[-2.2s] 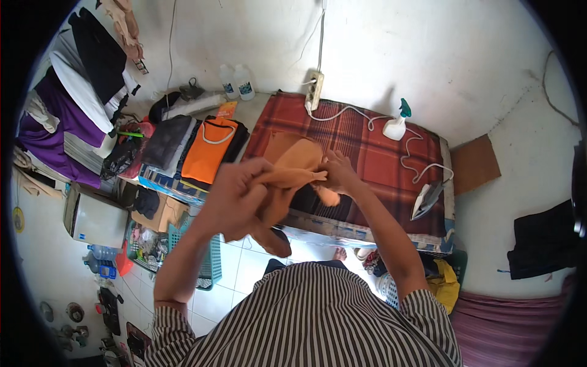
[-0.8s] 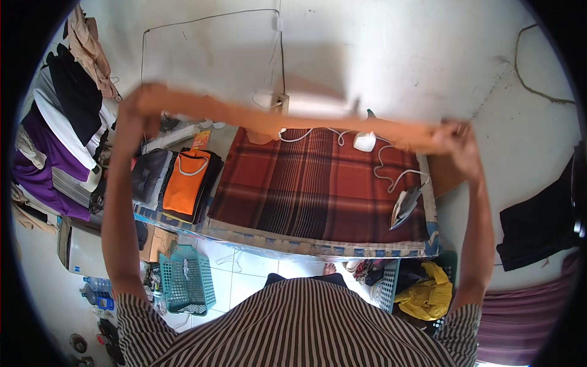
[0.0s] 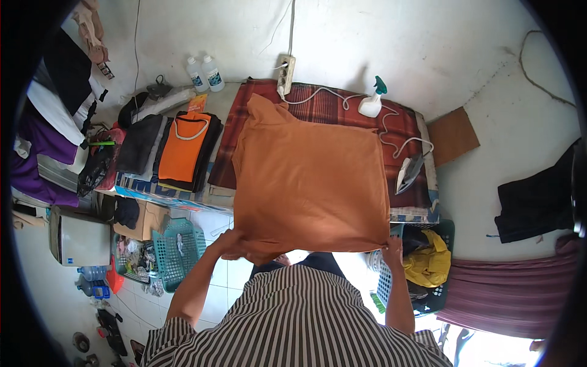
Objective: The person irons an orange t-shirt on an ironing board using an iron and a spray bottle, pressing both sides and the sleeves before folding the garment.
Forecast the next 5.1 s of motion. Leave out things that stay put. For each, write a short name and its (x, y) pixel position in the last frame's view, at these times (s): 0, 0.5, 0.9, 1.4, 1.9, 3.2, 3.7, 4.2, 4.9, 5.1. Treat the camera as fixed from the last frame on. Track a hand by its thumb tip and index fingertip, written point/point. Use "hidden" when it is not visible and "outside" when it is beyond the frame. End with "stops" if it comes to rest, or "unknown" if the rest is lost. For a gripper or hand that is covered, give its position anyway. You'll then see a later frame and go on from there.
orange-brown t-shirt: (310, 185) (306, 177) (299, 171) (302, 172) (286, 167) (288, 172) (299, 177) (301, 178) (291, 178) (288, 179)
corded clothes iron: (409, 172) (409, 172) (409, 172) (406, 176) (308, 159) (254, 148) (251, 168) (256, 176) (234, 177) (231, 181)
left hand: (246, 247)/(244, 236) (236, 204)/(239, 211) (225, 180)/(219, 183) (220, 171)/(214, 173) (235, 149)/(226, 151) (234, 194)/(230, 197) (231, 212)/(234, 217) (233, 216)/(239, 220) (233, 217)/(232, 222) (227, 220)/(233, 224)
right hand: (385, 246)/(384, 244) (377, 245)/(376, 243) (379, 231)/(377, 226) (414, 192)/(408, 178) (302, 167)/(306, 158) (254, 156)/(257, 146) (252, 176)/(252, 165) (266, 189)/(260, 182) (240, 187)/(236, 178) (236, 195)/(231, 186)

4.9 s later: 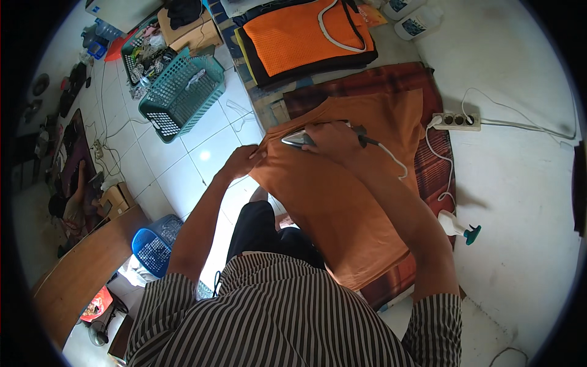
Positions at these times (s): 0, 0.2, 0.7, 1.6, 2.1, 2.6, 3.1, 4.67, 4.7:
corded clothes iron: (316, 138) (309, 136) (333, 169) (334, 217) (408, 260) (411, 227) (378, 209) (420, 273) (420, 273)
left hand: (265, 152)/(259, 149) (258, 150)/(257, 155) (264, 136)/(258, 125) (303, 142)/(304, 117) (354, 154)/(363, 132) (373, 140)/(388, 127) (376, 149)/(395, 148) unknown
right hand: (307, 150)/(314, 136) (295, 149)/(302, 135) (320, 180)/(324, 169) (323, 211)/(335, 209) (411, 251)/(416, 253) (403, 220)/(411, 220) (357, 206)/(360, 204) (464, 228)/(469, 230) (468, 222)/(470, 222)

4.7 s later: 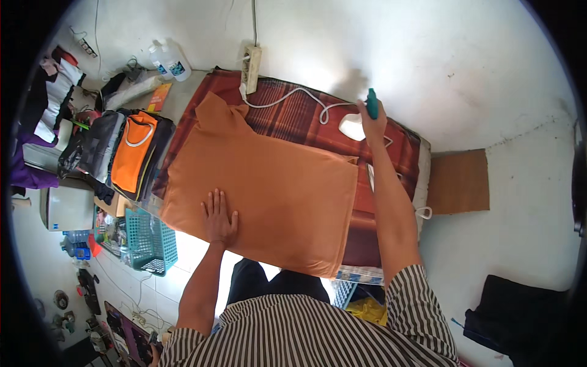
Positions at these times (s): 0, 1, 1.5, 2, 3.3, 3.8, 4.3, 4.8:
orange-brown t-shirt: (262, 196) (264, 185) (261, 196) (249, 198) (252, 199) (250, 204) (243, 223) (251, 186)
white spray bottle with green trigger: (356, 125) (223, 212) (304, 278) (203, 287) (385, 252) (388, 259) stops
right hand: (359, 102)/(367, 98) (219, 163)/(221, 174) (342, 241)/(334, 246) (191, 251)/(198, 252) (408, 234)/(415, 239) (329, 276)/(311, 264) (340, 290)/(342, 281) (350, 208)/(347, 208)

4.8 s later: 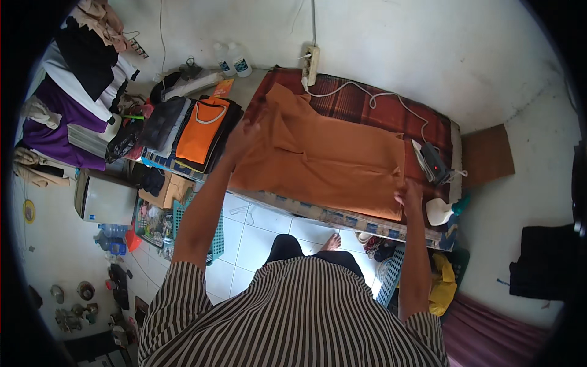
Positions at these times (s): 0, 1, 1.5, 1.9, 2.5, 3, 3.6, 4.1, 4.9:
orange-brown t-shirt: (321, 161) (327, 165) (322, 118) (334, 79) (340, 124) (331, 153) (325, 157) stops
white spray bottle with green trigger: (442, 211) (442, 211) (442, 211) (442, 211) (442, 211) (442, 211) (422, 218) (333, 205) (378, 226)
left hand: (255, 120)/(257, 124) (236, 183)/(235, 185) (179, 76)/(177, 71) (219, 9)/(219, 12) (226, 133)/(225, 130) (234, 176)/(230, 173) (267, 180)/(254, 166) (228, 220)/(217, 215) (241, 188)/(236, 182)
right hand: (406, 179)/(403, 181) (401, 218)/(403, 222) (487, 144)/(488, 146) (472, 68)/(474, 69) (435, 172)/(432, 171) (405, 208)/(405, 209) (439, 192)/(438, 195) (337, 164)/(336, 173) (369, 189)/(372, 198)

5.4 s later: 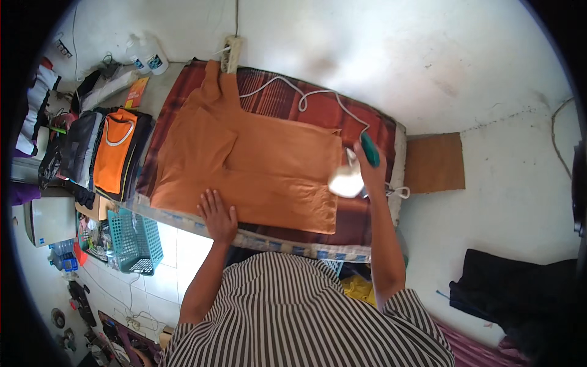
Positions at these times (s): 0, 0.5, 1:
corded clothes iron: (355, 163) (355, 163) (328, 198)
white spray bottle with green trigger: (349, 179) (333, 106) (333, 106)
right hand: (356, 146)/(358, 146) (339, 106)/(356, 96) (334, 195)/(342, 186)

